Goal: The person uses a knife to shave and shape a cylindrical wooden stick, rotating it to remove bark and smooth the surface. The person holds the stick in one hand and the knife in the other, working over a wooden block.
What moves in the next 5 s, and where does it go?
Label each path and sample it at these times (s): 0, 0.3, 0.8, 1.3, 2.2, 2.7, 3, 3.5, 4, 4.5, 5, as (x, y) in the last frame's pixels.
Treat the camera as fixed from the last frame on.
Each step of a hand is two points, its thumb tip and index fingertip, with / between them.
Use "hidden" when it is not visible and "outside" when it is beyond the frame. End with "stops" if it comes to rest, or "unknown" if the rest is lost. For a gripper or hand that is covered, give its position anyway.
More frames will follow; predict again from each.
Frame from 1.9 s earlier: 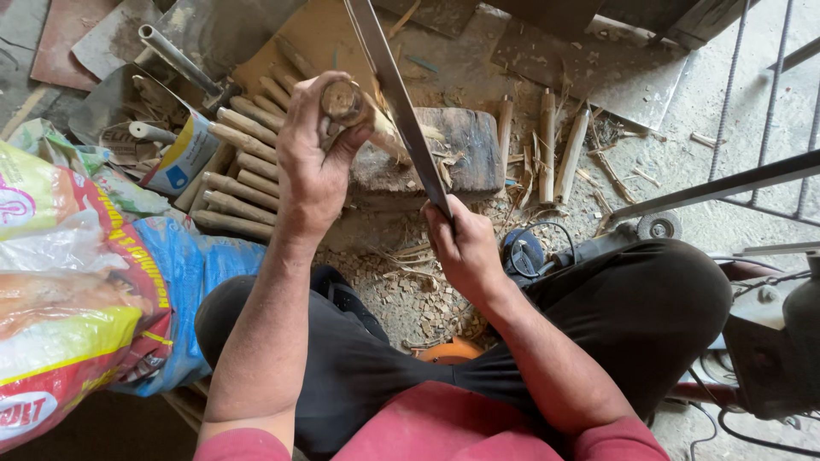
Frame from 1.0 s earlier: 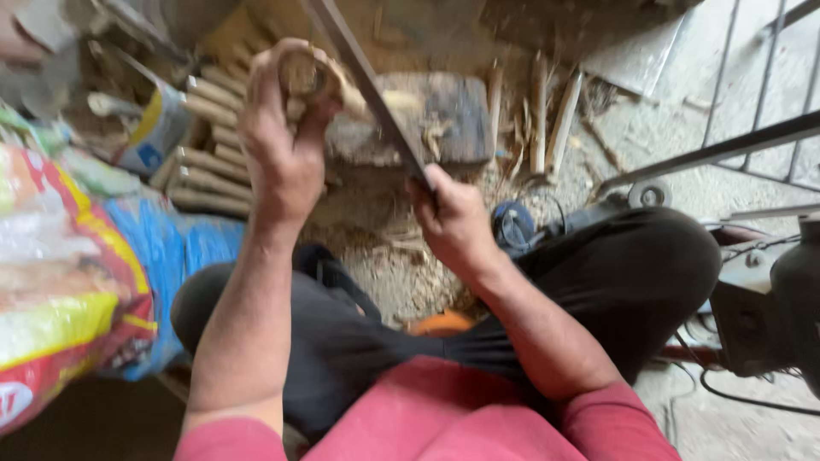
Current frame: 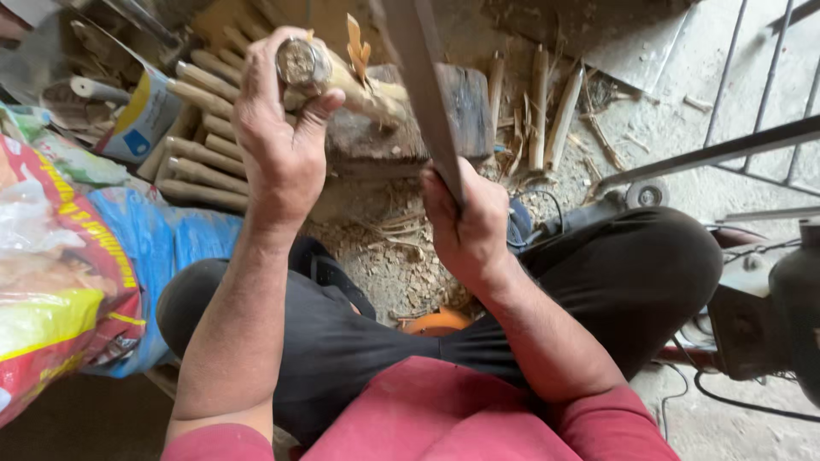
wooden stick with metal ferrule: (348, 87) (337, 74) (335, 98) (336, 71) (339, 99) (349, 89) (348, 90) (352, 88) (360, 93) (344, 100) (307, 60)
long knife with red handle: (428, 102) (408, 100) (376, 110) (397, 100) (374, 121) (396, 120) (419, 114) (411, 115) (392, 119) (376, 97) (421, 114)
left hand: (340, 84)/(297, 40) (329, 64)/(284, 19) (336, 89)/(295, 44) (332, 86)/(289, 50) (334, 95)/(292, 51) (344, 90)/(294, 53) (345, 94)/(297, 57) (349, 94)/(300, 53) (358, 102)/(312, 63) (311, 100)/(371, 124) (333, 85)/(318, 52)
right hand: (434, 177)/(432, 178) (419, 170)/(413, 174) (407, 173)/(411, 178) (418, 181)/(420, 186) (398, 180)/(403, 187) (407, 175)/(408, 178) (425, 187)/(426, 192) (420, 170)/(421, 181) (409, 178)/(413, 182) (408, 188)/(406, 193) (431, 192)/(428, 205)

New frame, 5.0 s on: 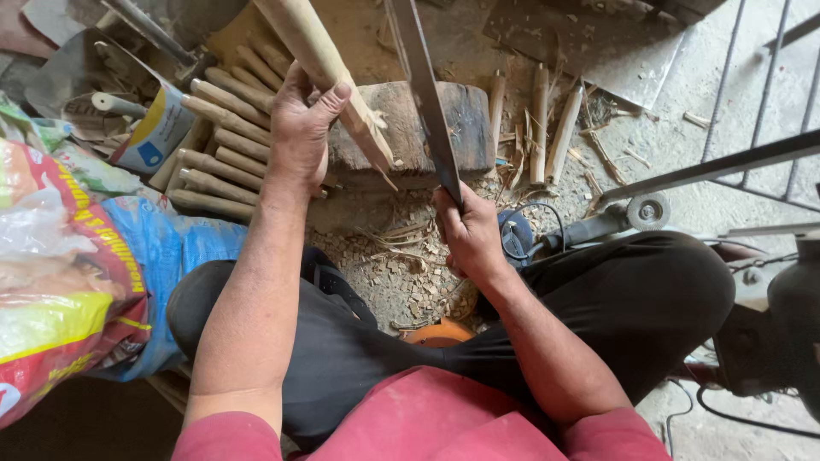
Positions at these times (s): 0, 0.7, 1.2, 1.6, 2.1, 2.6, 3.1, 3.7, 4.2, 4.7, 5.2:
wooden stick with metal ferrule: (323, 64) (333, 77) (330, 84) (336, 96) (338, 94) (344, 86) (353, 92) (344, 103) (340, 100) (335, 106) (354, 99)
long knife with red handle: (432, 118) (409, 117) (393, 124) (421, 120) (409, 122) (385, 115) (456, 111) (400, 120) (392, 121) (397, 124) (433, 119)
left hand: (348, 88)/(334, 57) (324, 78)/(290, 44) (328, 74)/(297, 47) (337, 97)/(306, 67) (347, 106)/(313, 73) (363, 99)/(325, 59) (353, 102)/(322, 83) (355, 96)/(331, 73) (353, 96)/(318, 66) (345, 108)/(314, 73) (362, 114)/(329, 87)
right hand: (440, 195)/(436, 207) (423, 172)/(418, 180) (415, 177)/(421, 183) (426, 190)/(424, 186) (413, 182)/(410, 187) (409, 172)/(413, 174) (433, 178)/(423, 186) (421, 183)/(414, 181) (414, 178)/(416, 184) (417, 183)/(414, 185) (433, 186)/(430, 194)

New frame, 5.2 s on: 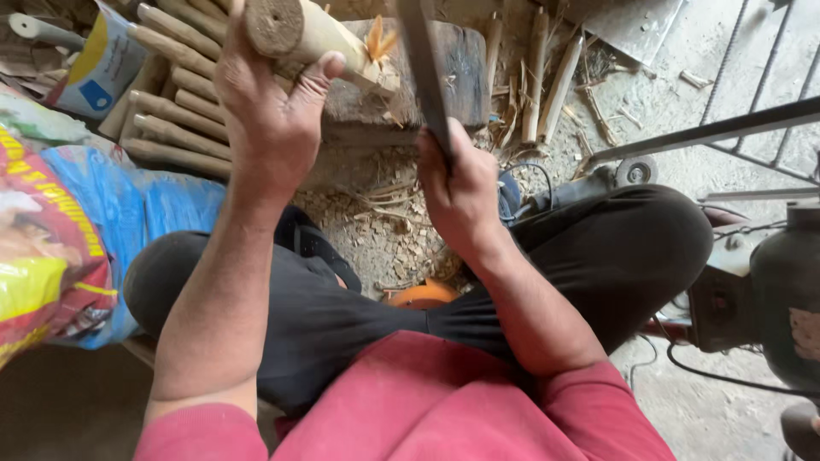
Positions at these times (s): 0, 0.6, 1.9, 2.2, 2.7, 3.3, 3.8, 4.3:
wooden stick with metal ferrule: (333, 49) (339, 38) (307, 34) (313, 42) (318, 42) (319, 49) (324, 59) (328, 51)
long knife with red handle: (425, 77) (405, 80) (397, 78) (428, 78) (401, 80) (387, 82) (400, 95) (417, 91)
left hand: (343, 69)/(301, 30) (339, 55)/outside (302, 36)/outside (298, 49)/outside (304, 57)/outside (329, 63)/(279, 7) (327, 72)/(288, 36) (324, 76)/(252, 16)
right hand: (424, 156)/(420, 165) (415, 137)/(412, 149) (419, 149)/(420, 167) (434, 142)/(430, 149) (423, 153)/(423, 159) (414, 163)/(412, 163) (424, 176)/(421, 171) (428, 166)/(424, 173)

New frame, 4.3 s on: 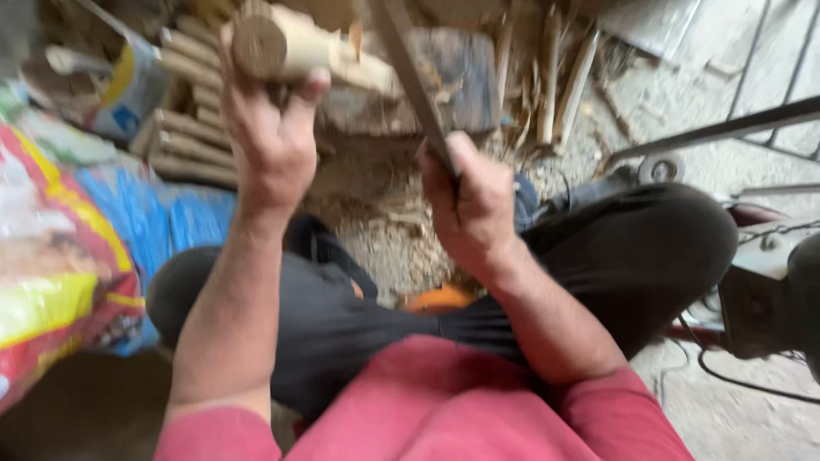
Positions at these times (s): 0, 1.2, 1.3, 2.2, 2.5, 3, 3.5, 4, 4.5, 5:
wooden stick with metal ferrule: (327, 56) (343, 63) (345, 64) (329, 63) (327, 56) (327, 59) (335, 62) (351, 74) (347, 120) (346, 102)
long knife with red handle: (418, 92) (412, 48) (423, 45) (397, 72) (387, 69) (392, 71) (399, 79) (436, 81) (386, 96) (423, 78)
left hand: (323, 82)/(251, 26) (356, 86)/(333, 52) (359, 88)/(336, 51) (346, 72)/(316, 40) (351, 64)/(323, 33) (353, 75)/(332, 43) (360, 92)/(330, 65) (374, 96)/(347, 73) (313, 90)/(331, 90) (349, 104)/(353, 79)
right hand: (431, 167)/(427, 175) (434, 160)/(425, 163) (429, 155)/(424, 156) (428, 147)/(424, 150) (413, 129)/(414, 141) (413, 134)/(411, 145) (418, 149)/(415, 156) (438, 146)/(430, 153) (414, 150)/(419, 157) (428, 166)/(421, 177)

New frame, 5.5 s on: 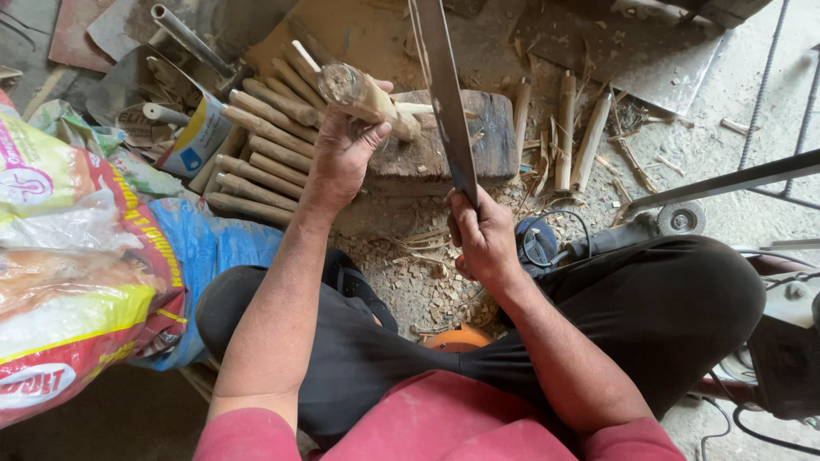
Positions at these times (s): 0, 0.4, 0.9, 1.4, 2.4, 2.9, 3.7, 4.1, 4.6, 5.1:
wooden stick with metal ferrule: (374, 105) (383, 121) (397, 129) (397, 122) (393, 106) (400, 110) (384, 111) (386, 110) (391, 106) (389, 114)
long knife with red handle: (451, 118) (438, 117) (435, 119) (422, 129) (439, 117) (461, 120) (429, 125) (425, 129) (510, 125) (463, 129)
left hand: (389, 126)/(381, 90) (389, 139)/(363, 93) (404, 151)/(378, 111) (398, 143)/(371, 104) (399, 125)/(371, 96) (404, 125)/(372, 95) (405, 122)/(370, 94) (406, 121)/(373, 90) (405, 124)/(369, 98) (399, 127)/(365, 97)
right hand: (458, 198)/(447, 206) (453, 199)/(447, 208) (448, 193)/(444, 187) (441, 184)/(440, 179) (455, 182)/(453, 187) (471, 186)/(467, 189) (444, 184)/(444, 199) (441, 180)/(445, 185) (462, 181)/(455, 184) (460, 183)/(460, 190)

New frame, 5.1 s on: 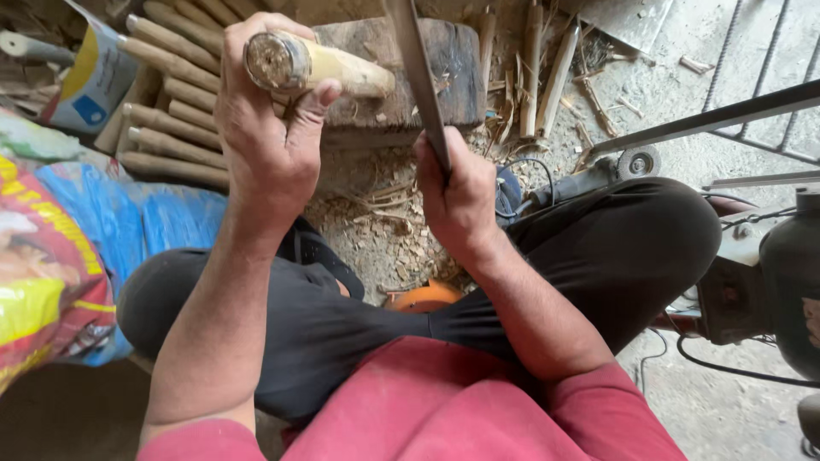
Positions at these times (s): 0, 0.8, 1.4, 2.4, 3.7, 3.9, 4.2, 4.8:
wooden stick with metal ferrule: (331, 70) (330, 84) (295, 50) (271, 7) (299, 21) (304, 34) (300, 43) (298, 20)
long knife with red handle: (422, 87) (413, 105) (424, 106) (404, 105) (401, 132) (400, 135) (398, 133) (407, 89)
left hand: (345, 89)/(295, 47) (331, 93)/(275, 45) (280, 57)/(255, 14) (305, 49)/(288, 18) (280, 52)/(318, 15) (267, 30)/(318, 18) (261, 29)/(318, 24) (323, 55)/(294, 1)
right hand: (421, 153)/(421, 161) (415, 155)/(417, 160) (417, 156)/(416, 175) (408, 164)/(403, 169) (404, 181)/(404, 181) (402, 179)/(399, 179) (398, 177)/(393, 178) (413, 160)/(403, 162)

